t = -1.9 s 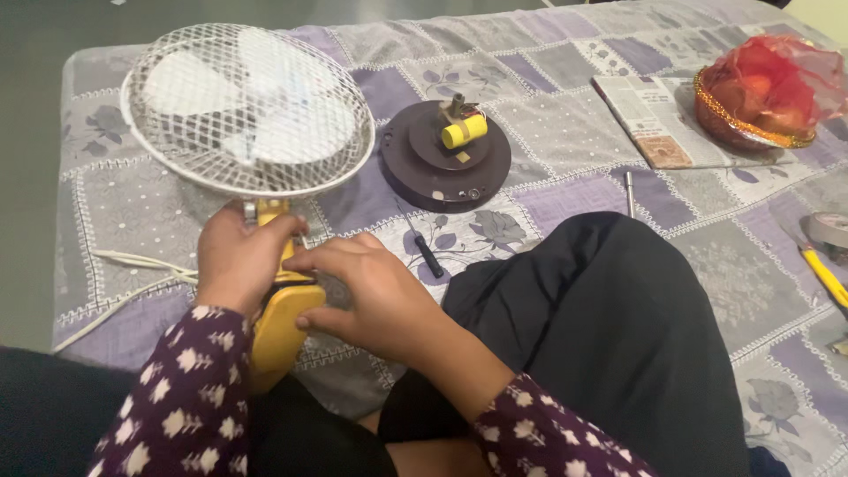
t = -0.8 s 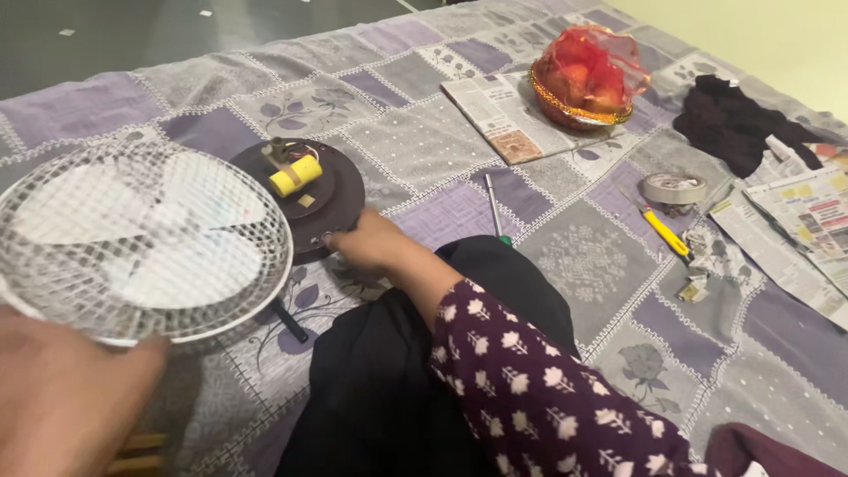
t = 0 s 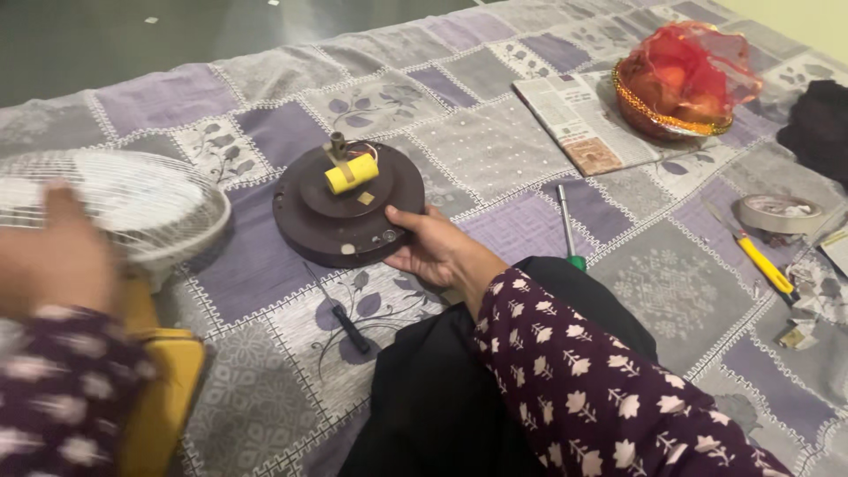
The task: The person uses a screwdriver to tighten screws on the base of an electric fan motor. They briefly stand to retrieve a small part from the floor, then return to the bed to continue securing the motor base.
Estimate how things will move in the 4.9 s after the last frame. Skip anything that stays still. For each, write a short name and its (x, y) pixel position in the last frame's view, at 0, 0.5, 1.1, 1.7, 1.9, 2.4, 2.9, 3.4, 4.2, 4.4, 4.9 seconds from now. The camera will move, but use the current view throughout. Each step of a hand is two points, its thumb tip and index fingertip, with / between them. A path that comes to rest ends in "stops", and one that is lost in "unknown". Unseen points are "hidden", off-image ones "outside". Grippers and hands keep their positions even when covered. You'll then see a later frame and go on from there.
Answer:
round brown fan motor with yellow capacitor: (348, 200) (298, 303) (284, 303) (277, 286) (274, 288) (289, 309) (307, 300) (293, 295) (259, 310) (268, 312) (259, 315)
small black-handled screwdriver: (346, 323) hidden hidden (307, 392) (328, 352) (384, 245) (436, 261) (430, 264) (325, 355) (307, 383) (286, 401)
left hand: (117, 221)/(16, 212) (312, 302)/(244, 240) (277, 280)/(230, 268) (273, 253)/(226, 247) (267, 256)/(224, 240) (289, 298)/(264, 248) (379, 328)/(345, 247) (347, 369)/(356, 326) (254, 385)/(262, 422) (249, 395)/(265, 405) (244, 401)/(258, 401)
right hand: (388, 209)/(389, 202) (357, 278)/(343, 266) (354, 365)/(365, 336) (340, 411)/(364, 385) (365, 374)/(377, 359) (397, 244)/(402, 254) (441, 264)/(441, 250) (436, 273)/(423, 260) (344, 363)/(319, 344) (334, 391)/(303, 371) (298, 408)/(282, 388)

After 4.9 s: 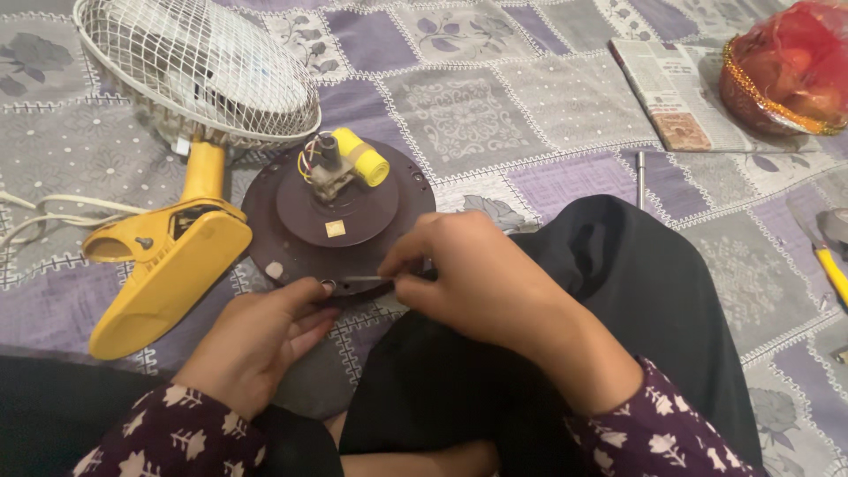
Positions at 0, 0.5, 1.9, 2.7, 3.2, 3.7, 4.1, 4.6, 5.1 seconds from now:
round brown fan motor with yellow capacitor: (339, 215) (343, 212) (338, 214) (346, 218) (345, 229) (346, 241) (338, 261) stops
small black-handled screwdriver: (395, 277) (381, 285) (362, 271) (367, 290) (372, 328) (385, 362) (394, 389) (389, 394) (386, 397)
left hand: (320, 288)/(328, 293) (305, 273)/(318, 281) (317, 275)/(320, 285) (315, 281)/(308, 289) (311, 284)/(305, 290) (320, 308)/(314, 304) (327, 326)/(318, 321) stops
right hand: (398, 290)/(383, 270) (390, 298)/(378, 279) (384, 272)/(369, 270) (380, 292)/(377, 276) (387, 347)/(368, 327) (397, 377)/(377, 356) (410, 394)/(389, 370) (414, 400)/(391, 380) (404, 403)/(389, 380)

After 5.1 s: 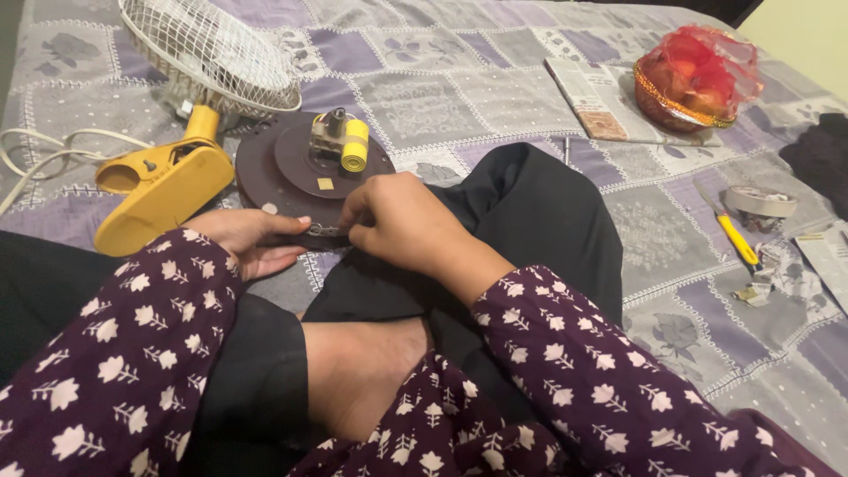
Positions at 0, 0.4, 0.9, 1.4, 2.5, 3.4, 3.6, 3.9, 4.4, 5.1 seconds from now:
round brown fan motor with yellow capacitor: (315, 175) (314, 174) (313, 175) (306, 171) (300, 177) (308, 178) (314, 171) (316, 164) (312, 149) (316, 146)
small black-handled screwdriver: (346, 231) (345, 229) (349, 230) (323, 227) (331, 215) (339, 171) (332, 156) (331, 142) (346, 138) (333, 116)
left hand: (306, 222)/(302, 226) (306, 223)/(302, 229) (307, 223)/(301, 229) (304, 230)/(293, 228) (323, 233)/(315, 221) (293, 237)/(284, 255) (287, 214)/(288, 224) (280, 198)/(276, 197) (275, 178)/(266, 192) (279, 177)/(284, 185)
right hand: (358, 233)/(348, 221) (359, 235)/(348, 219) (366, 234)/(358, 222) (340, 228)/(341, 216) (325, 212)/(333, 208) (337, 155)/(338, 154) (339, 149)/(336, 143) (346, 119)/(341, 114) (354, 127)/(361, 121) (337, 107)/(347, 99)

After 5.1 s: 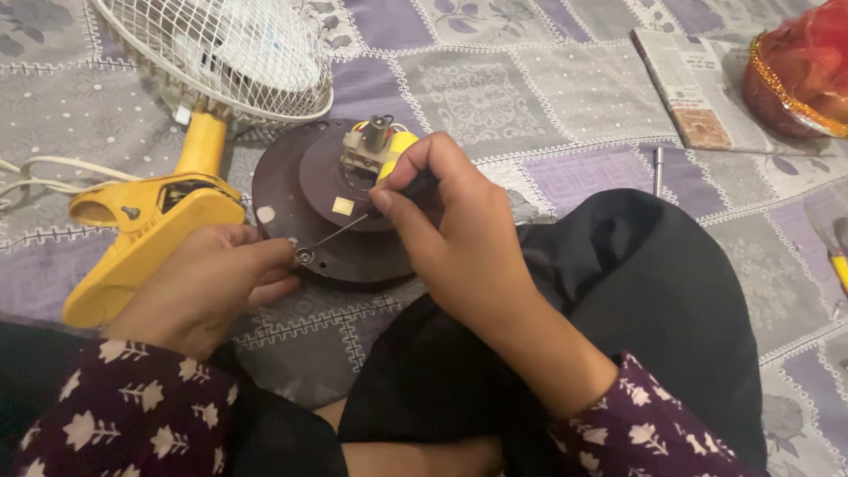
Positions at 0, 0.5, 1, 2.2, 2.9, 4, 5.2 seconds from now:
round brown fan motor with yellow capacitor: (341, 199) (337, 200) (339, 200) (338, 200) (322, 197) (356, 201) (375, 197)
small black-handled screwdriver: (374, 212) (364, 221) (364, 224) (354, 226) (331, 217) (375, 256) (475, 161)
left hand: (287, 249)/(294, 254) (283, 248)/(291, 253) (284, 251)/(289, 254) (286, 248)/(291, 253) (292, 204)/(283, 240) (300, 223)/(296, 232) (390, 184)/(346, 151)
right hand: (381, 195)/(399, 184) (369, 201)/(390, 192) (368, 207)/(390, 196) (357, 212)/(376, 196) (330, 213)/(353, 194) (384, 254)/(407, 266) (457, 163)/(487, 177)

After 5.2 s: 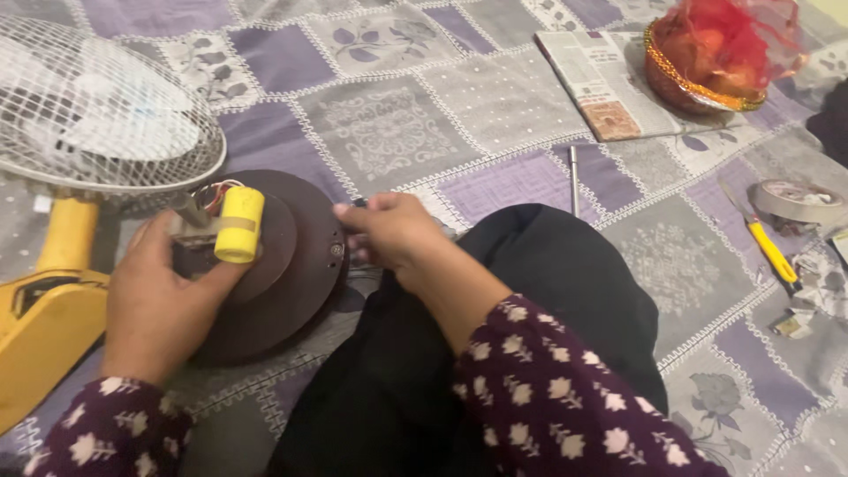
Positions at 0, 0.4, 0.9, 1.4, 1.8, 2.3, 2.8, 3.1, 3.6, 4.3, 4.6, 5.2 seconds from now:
round brown fan motor with yellow capacitor: (246, 265) (257, 263) (255, 261) (259, 270) (250, 282) (244, 282) (247, 280) (250, 282) (256, 280) (252, 279) (250, 279) (249, 285)
small black-handled screwdriver: (358, 205) (364, 209) (352, 218) (332, 174) (315, 171) (304, 168) (316, 176) (327, 185) (348, 207) (365, 239) (364, 241) (346, 200)
left hand: (253, 253)/(206, 224) (238, 250)/(204, 214) (248, 257)/(216, 214) (189, 253)/(205, 235) (182, 198)/(176, 189) (190, 195)/(196, 197) (170, 208)/(195, 194) (175, 214)/(190, 191) (174, 274)/(166, 238) (190, 358)/(157, 233) (187, 358)/(146, 237) (166, 268)/(162, 229)
right hand: (339, 210)/(373, 219) (344, 241)/(359, 236) (343, 248)/(358, 243) (320, 180)/(316, 178) (305, 194)/(295, 189) (294, 191)/(281, 182) (308, 189)/(301, 197) (315, 194)/(313, 202) (338, 225)/(331, 218) (349, 292)/(361, 266) (355, 275)/(373, 272) (326, 196)/(343, 201)

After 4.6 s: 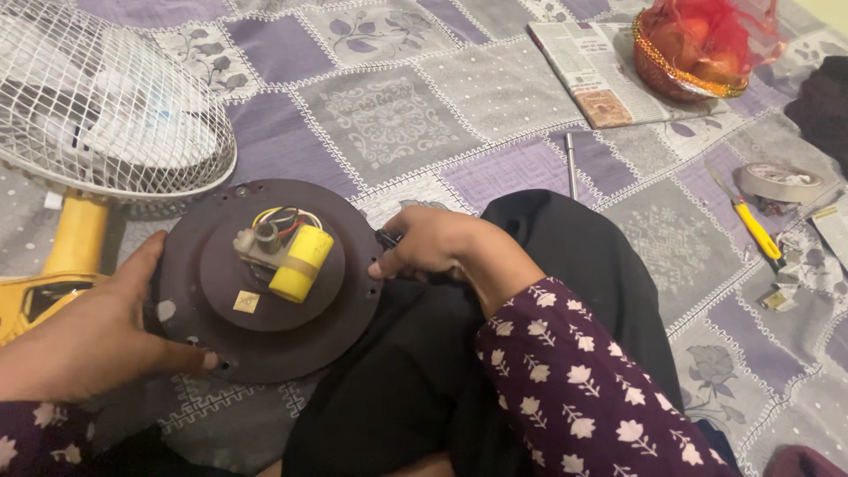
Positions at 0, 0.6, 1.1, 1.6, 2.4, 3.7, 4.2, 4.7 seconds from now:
round brown fan motor with yellow capacitor: (270, 280) (267, 286) (274, 275) (273, 282) (274, 274) (273, 272) (270, 267) (328, 247)
small black-handled screwdriver: (384, 238) (363, 197) (366, 150) (229, 344) (229, 366) (253, 354) (246, 345) (227, 340)
left hand: (210, 363)/(156, 239) (182, 271)/(172, 230) (188, 265)/(193, 250) (168, 277)/(166, 234) (170, 264)/(171, 224) (178, 321)/(187, 284) (184, 333)/(191, 286) (182, 337)/(190, 283)
right hand: (377, 273)/(393, 270) (345, 194)/(358, 198) (363, 166)/(352, 137) (241, 370)/(232, 342) (233, 387)/(227, 354) (239, 372)/(250, 348) (239, 366)/(250, 344) (132, 346)/(160, 294)

